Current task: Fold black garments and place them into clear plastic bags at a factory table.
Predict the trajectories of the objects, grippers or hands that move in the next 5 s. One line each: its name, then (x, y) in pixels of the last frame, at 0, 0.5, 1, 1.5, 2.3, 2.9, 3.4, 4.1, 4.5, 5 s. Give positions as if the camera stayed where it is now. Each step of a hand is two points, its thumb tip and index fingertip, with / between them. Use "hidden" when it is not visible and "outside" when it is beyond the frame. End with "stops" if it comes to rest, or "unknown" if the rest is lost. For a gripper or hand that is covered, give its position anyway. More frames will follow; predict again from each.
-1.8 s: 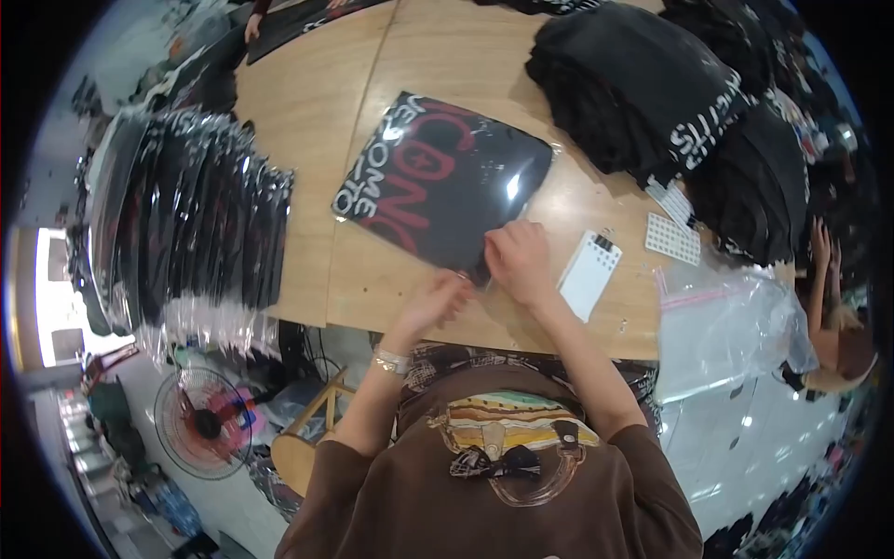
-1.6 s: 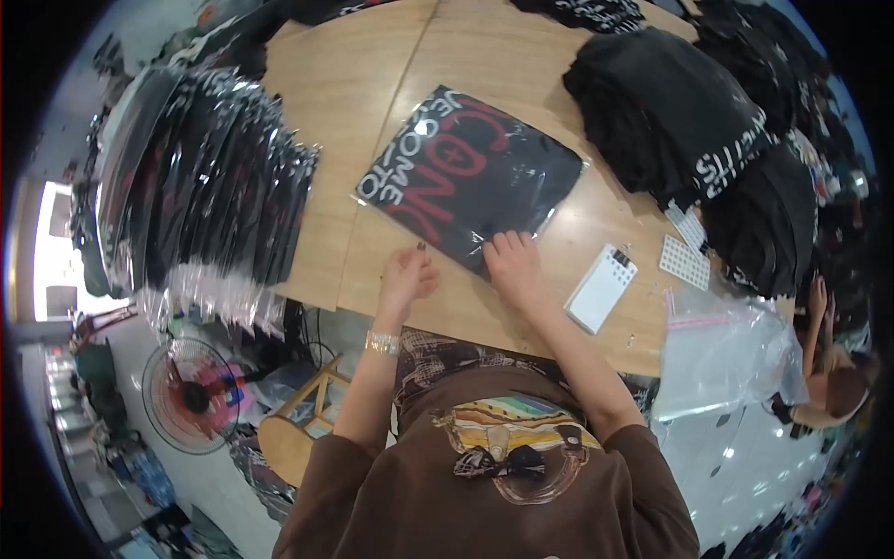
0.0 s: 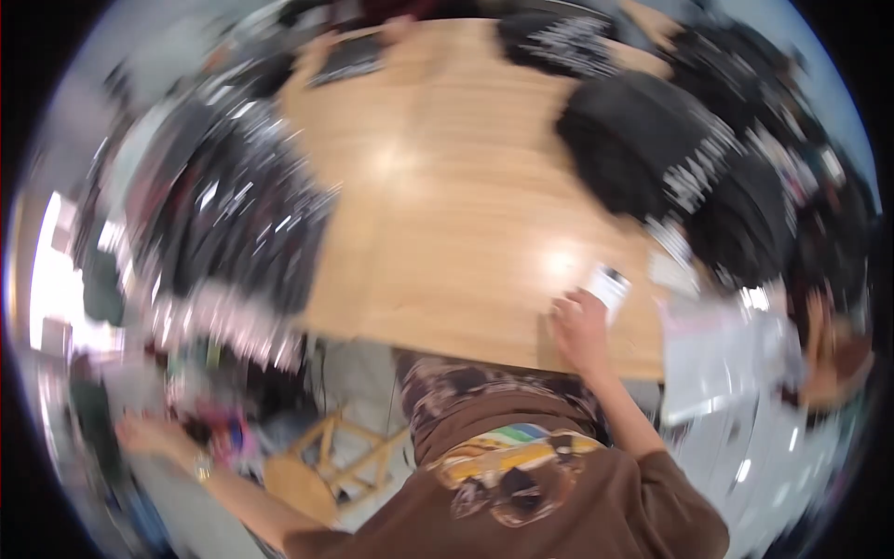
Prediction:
folded black shirt with white lettering: (657, 133) (657, 133) (657, 133) (657, 133) (645, 125) (634, 157) (623, 168) (488, 242) (485, 227) (483, 218)
white sticker pad with binder clip: (605, 293) (624, 273) (629, 268) (620, 269) stops
left hand: (134, 414)/(122, 419) (459, 187)/(448, 157) (627, 294)/(636, 278) (610, 238)/(611, 226) (585, 107)/(578, 109) (571, 118)/(558, 130) (559, 121)/(542, 118) (470, 323)/(469, 309) (459, 237)/(456, 234) (475, 238)/(452, 246)
right hand: (554, 320)/(556, 302) (635, 314)/(644, 302) (708, 394)/(717, 404) (727, 332)/(730, 320) (629, 189)/(624, 181) (612, 198)/(605, 196) (619, 238)/(619, 232) (526, 312)/(526, 277) (518, 248)/(511, 238) (493, 253)/(503, 225)

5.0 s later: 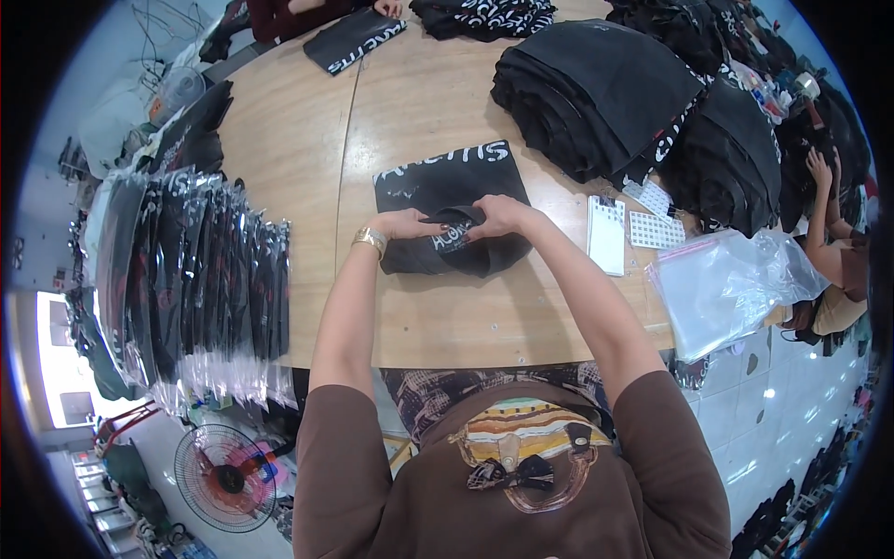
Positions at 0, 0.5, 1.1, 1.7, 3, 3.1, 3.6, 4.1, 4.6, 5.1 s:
folded black shirt with white lettering: (451, 210) (441, 203) (460, 234) (444, 248) stops
clear plastic bag: hidden hidden hidden hidden (726, 278) (727, 282) (732, 278) (736, 271) (757, 204) (319, 125)
left hand: (448, 231)/(429, 242) (448, 233)/(425, 236) (447, 235)/(436, 198) (524, 221)/(521, 187) (707, 344)/(720, 324) (715, 347)/(721, 330) (721, 305)/(723, 299) (754, 290)/(751, 289) (727, 101)/(734, 116) (206, 165)/(215, 158)
right hand: (469, 243)/(477, 209) (473, 236)/(477, 217) (488, 303)/(490, 270) (745, 339)/(746, 342) (762, 295)/(762, 297) (768, 291)/(768, 292) (760, 310)/(752, 304) (732, 310)/(749, 305) (737, 303)/(735, 303) (622, 244)/(637, 216)

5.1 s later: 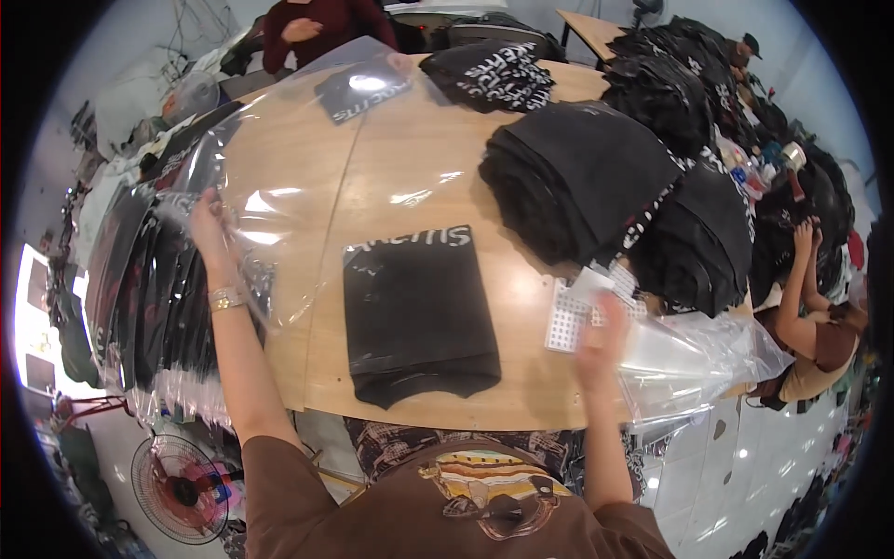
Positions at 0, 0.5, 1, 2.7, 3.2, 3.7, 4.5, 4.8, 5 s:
folded black shirt with white lettering: (419, 314) (388, 348) (392, 347) (392, 347) (392, 347) (392, 347) (392, 347) (390, 346) (383, 342)
clear plastic bag: (321, 175) (293, 195) (379, 258) (373, 194) (388, 193) (376, 208) (369, 208) stops
left hand: (212, 189)/(221, 184) (277, 178)/(277, 173) (431, 280)/(431, 268) (330, 254)/(318, 227) (346, 259)/(336, 230) (315, 281)/(315, 261) (321, 282)/(318, 257) (322, 282)/(319, 258) (322, 283)/(313, 262)
right hand: (586, 329)/(603, 304) (402, 363)/(398, 326) (478, 289)/(488, 255) (435, 234)/(438, 236) (453, 267)/(456, 268) (454, 272)/(458, 280) (379, 271)/(384, 265) (345, 289)/(346, 283) (351, 279)/(351, 275)

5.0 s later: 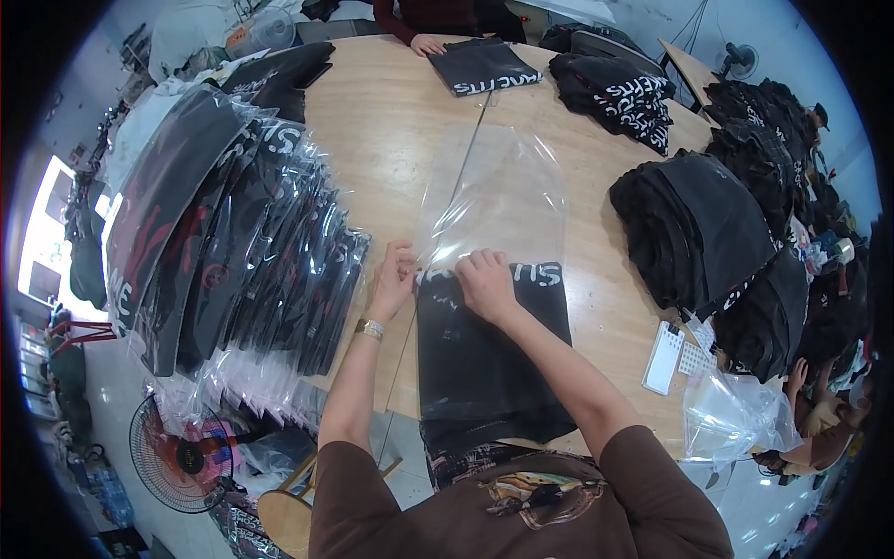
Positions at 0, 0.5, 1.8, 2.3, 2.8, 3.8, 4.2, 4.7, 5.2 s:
folded black shirt with white lettering: (493, 352) (496, 346) (536, 354) (536, 354) (536, 354) (544, 317) (533, 276) (535, 267) (521, 268)
clear plastic bag: (494, 198) (495, 199) (485, 208) (505, 245) (506, 226) (512, 271) (507, 265) (513, 273) (516, 274)
left hand: (415, 269)/(410, 244) (413, 270)/(396, 247) (421, 291)/(414, 294) (418, 327)/(419, 333) (417, 316)/(415, 317) (427, 349)/(429, 355) (431, 334)/(436, 342) (438, 363)/(437, 367) (439, 366)/(444, 378)
right hand: (461, 275)/(462, 271) (434, 303)/(429, 278) (564, 283)/(559, 284) (582, 342)/(582, 342) (584, 308)/(583, 310) (591, 342)/(590, 345) (590, 323)/(590, 326) (597, 345)/(600, 337) (453, 375)/(454, 369)

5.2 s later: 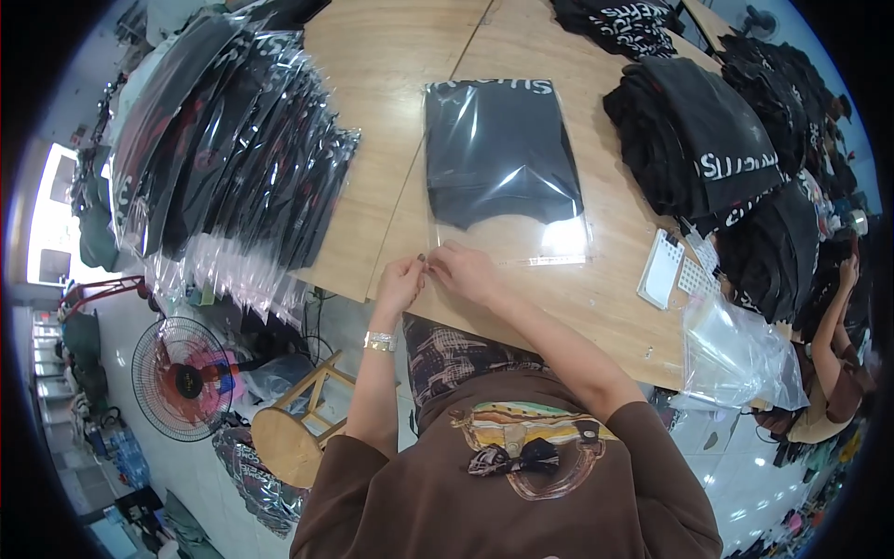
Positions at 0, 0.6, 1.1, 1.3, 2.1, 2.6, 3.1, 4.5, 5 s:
folded black shirt with white lettering: (500, 151) (492, 151) (495, 153) (497, 154) (498, 164) (498, 169) (500, 166) (527, 201) (527, 201)
clear plastic bag: (503, 170) (501, 171) (498, 172) (499, 172) (499, 175) (498, 173) (500, 169) (528, 204) (528, 204)
white sticker pad with binder clip: (659, 268) (659, 268) (659, 268) (659, 268) (659, 268) (659, 268) (659, 268) (659, 265) (643, 279)
left hand: (423, 261)/(428, 274) (428, 259)/(430, 273) (416, 265)/(423, 275) (396, 260)/(394, 260) (409, 264)/(412, 261) (410, 243)/(413, 249) (415, 233)/(411, 234) (486, 194)/(485, 186) (636, 262)/(629, 263)
right hand: (436, 268)/(437, 262) (439, 275)/(442, 268) (723, 293)/(721, 285) (813, 369)/(814, 362) (592, 260)/(587, 250) (588, 230)/(585, 233) (592, 210)/(597, 208) (648, 300)/(652, 286) (642, 309)/(647, 304)

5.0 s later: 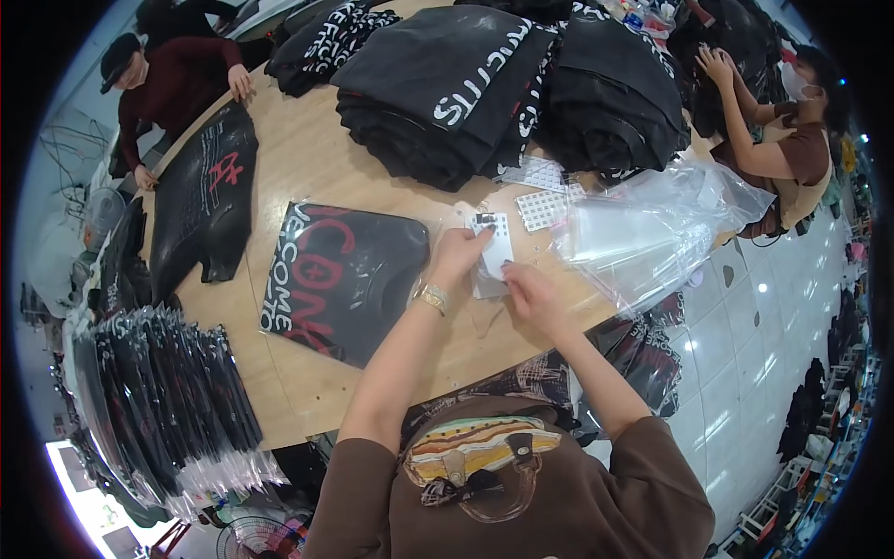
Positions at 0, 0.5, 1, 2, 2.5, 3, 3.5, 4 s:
folded black shirt with white lettering: (346, 279) (346, 279) (346, 279) (343, 285) outside outside hidden hidden
clear plastic bag: (349, 281) (349, 281) (349, 281) (346, 286) outside outside hidden hidden
left hand: (485, 237)/(482, 243) (489, 249)/(493, 247) (493, 249)/(495, 247) (316, 317)/(322, 316) outside unknown
right hand: (511, 281)/(509, 274) (503, 245)/(501, 239) (509, 236)/(510, 231) (447, 290)/(425, 283) (394, 263)/(383, 260) (409, 323)/(390, 316) (596, 371)/(594, 353) (575, 306)/(575, 298)

